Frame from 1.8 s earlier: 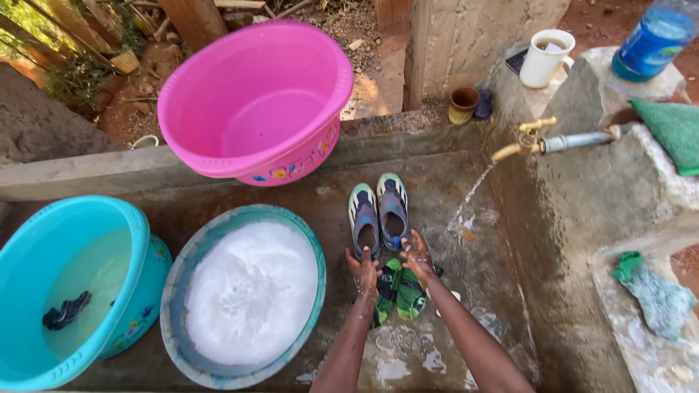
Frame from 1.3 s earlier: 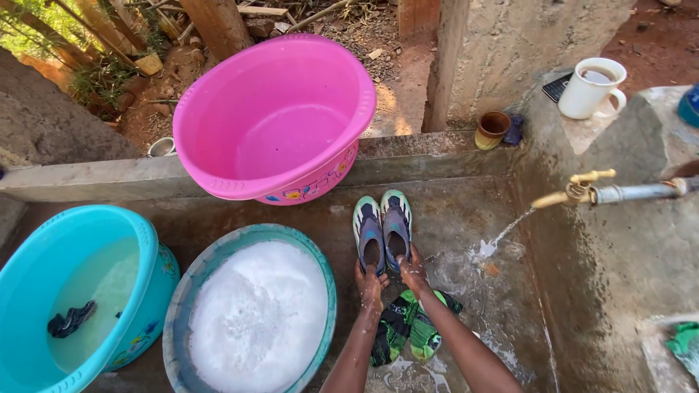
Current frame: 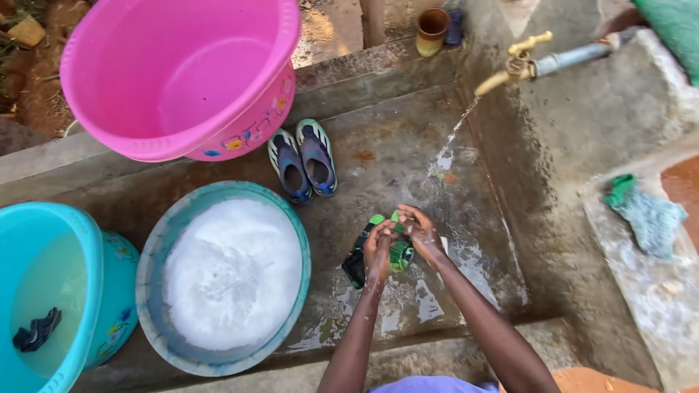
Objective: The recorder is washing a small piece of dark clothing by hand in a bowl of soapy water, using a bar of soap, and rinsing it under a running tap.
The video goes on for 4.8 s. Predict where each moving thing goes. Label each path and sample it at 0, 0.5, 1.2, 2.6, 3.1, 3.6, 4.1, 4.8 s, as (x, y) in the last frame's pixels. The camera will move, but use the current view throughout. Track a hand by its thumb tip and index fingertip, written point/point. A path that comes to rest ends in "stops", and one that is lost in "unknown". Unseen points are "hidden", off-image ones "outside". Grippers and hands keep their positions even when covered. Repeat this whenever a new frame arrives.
brass tap handle: (530, 44) (530, 44) (530, 44) (478, 86) (472, 83) (467, 79) (464, 77) (494, 59)
left hand: (386, 229)/(389, 221) (424, 236)/(424, 225) (444, 158)/(444, 131) (476, 107)/(478, 85) (479, 103)/(482, 89) (479, 108)/(481, 95) (469, 121)/(470, 97) (391, 243)/(393, 236)
right hand: (400, 217)/(399, 205) (441, 238)/(440, 222) (495, 133)/(489, 108) (507, 85)/(495, 73) (512, 89)/(503, 74) (515, 84)/(506, 70) (516, 101)/(511, 77) (404, 261)/(399, 249)

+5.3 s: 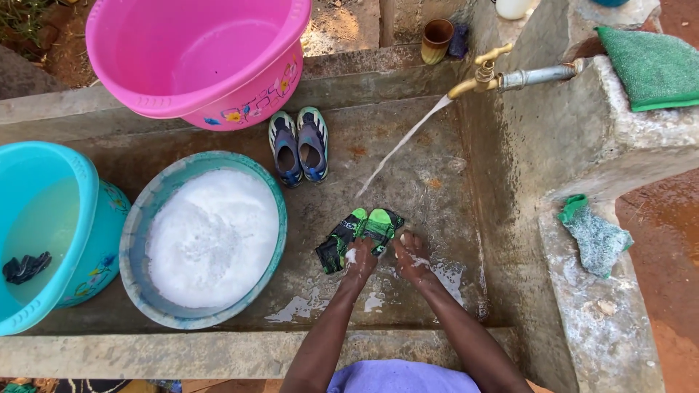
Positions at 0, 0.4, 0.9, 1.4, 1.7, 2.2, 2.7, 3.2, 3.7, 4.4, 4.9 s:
green and black sock: (380, 228) (382, 232) (382, 210) (398, 145) (400, 144) (390, 122) (387, 134) (381, 127) (391, 133) (389, 132) (397, 142)
white bar of soap: (407, 243) (404, 230) (400, 215) (413, 154) (418, 138) (403, 145) (416, 148) hidden hidden (408, 173) (429, 134)
left hand: (375, 259)/(371, 245) (374, 242)/(374, 240) (384, 193)/(380, 183) (392, 138)/(393, 134) (397, 135)/(400, 129) (365, 153)/(374, 153) (373, 127)/(378, 120) (383, 134)/(404, 133) (398, 134)/(415, 131) (391, 127)/(406, 124) (399, 154)/(414, 168)
right hand: (401, 258)/(393, 243) (402, 259)/(396, 245) (391, 215)/(386, 206) (400, 158)/(397, 146) (401, 141)/(406, 128) (402, 135)/(409, 114) (416, 139)/(416, 126) (393, 127)/(391, 120) (407, 122)/(405, 120) (404, 152)/(403, 155) (414, 131)/(422, 127)

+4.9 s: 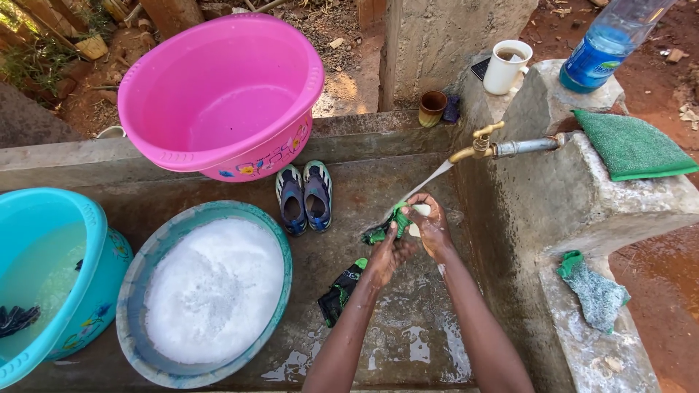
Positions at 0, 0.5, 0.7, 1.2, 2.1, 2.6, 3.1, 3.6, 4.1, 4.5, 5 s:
green and black sock: (390, 225) (400, 214) (384, 227) (390, 216) (400, 198) (399, 212) (391, 243) (381, 281) (382, 275) (386, 270) (384, 287)
white bar of soap: (418, 217) (388, 232) (403, 226) (391, 208) (382, 225) hidden hidden hidden (394, 269) (392, 287) (404, 274)
left hand: (392, 224)/(406, 237) (367, 204)/(396, 204) (380, 207)/(396, 196) (380, 213)/(401, 201) (383, 209)/(391, 195) (373, 225)/(388, 212) (370, 256)/(385, 245) (378, 270)/(392, 262) (376, 280)/(389, 268) (374, 281)/(384, 273) (372, 273)/(385, 272)
right hand: (406, 207)/(413, 203) (375, 232)/(373, 228) (388, 215)/(385, 206) (379, 213)/(384, 192) (383, 222)/(379, 207) (376, 237)/(374, 221) (371, 256)/(368, 245) (383, 261)/(382, 251) (386, 267)/(389, 257) (379, 287)/(393, 274) (401, 267)/(396, 254)

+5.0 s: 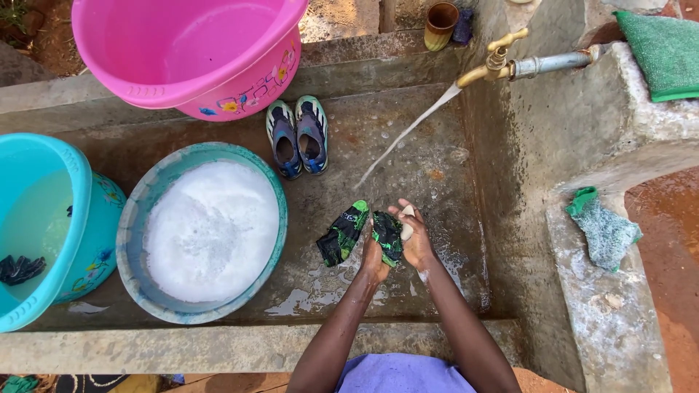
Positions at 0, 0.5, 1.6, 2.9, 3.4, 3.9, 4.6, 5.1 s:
green and black sock: (387, 235) (379, 227) (387, 233) (392, 227) (397, 228) (381, 243) (367, 235) (378, 232)
white bar of soap: (407, 222) (394, 237) (409, 239) (414, 242) (411, 246) (403, 252) (398, 239) (394, 230)
left hand: (374, 221)/(387, 219) (371, 220)/(391, 222) (383, 229)/(380, 227) (383, 233)/(380, 230) (390, 247)/(391, 235) (384, 234)/(374, 228) (351, 215)/(349, 201) (370, 226)/(370, 208)
right hand: (404, 215)/(399, 201) (386, 244)/(384, 218) (394, 240)/(399, 228) (403, 244)/(407, 238) (403, 228)/(402, 232) (386, 255)/(392, 239) (367, 266)/(368, 250) (378, 261)/(368, 240)

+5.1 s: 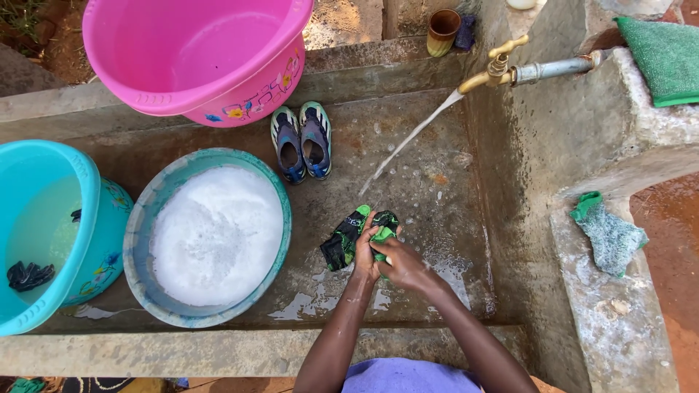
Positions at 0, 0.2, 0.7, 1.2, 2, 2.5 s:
green and black sock: (383, 231) (382, 226) (388, 171) (399, 170) (384, 160) (389, 190)
white bar of soap: (399, 229) (397, 225) (399, 156) (388, 171) (370, 194) (405, 219)
left hand: (375, 226)/(375, 208) (368, 209)/(372, 189) (384, 162)/(378, 143) (383, 149)/(390, 135) (364, 155)/(391, 144) (375, 184)/(375, 170)
right hand: (383, 260)/(374, 239) (384, 212)/(380, 200) (403, 134)/(399, 126) (390, 134)/(385, 125) (365, 191)/(365, 173) (408, 200)/(396, 198)

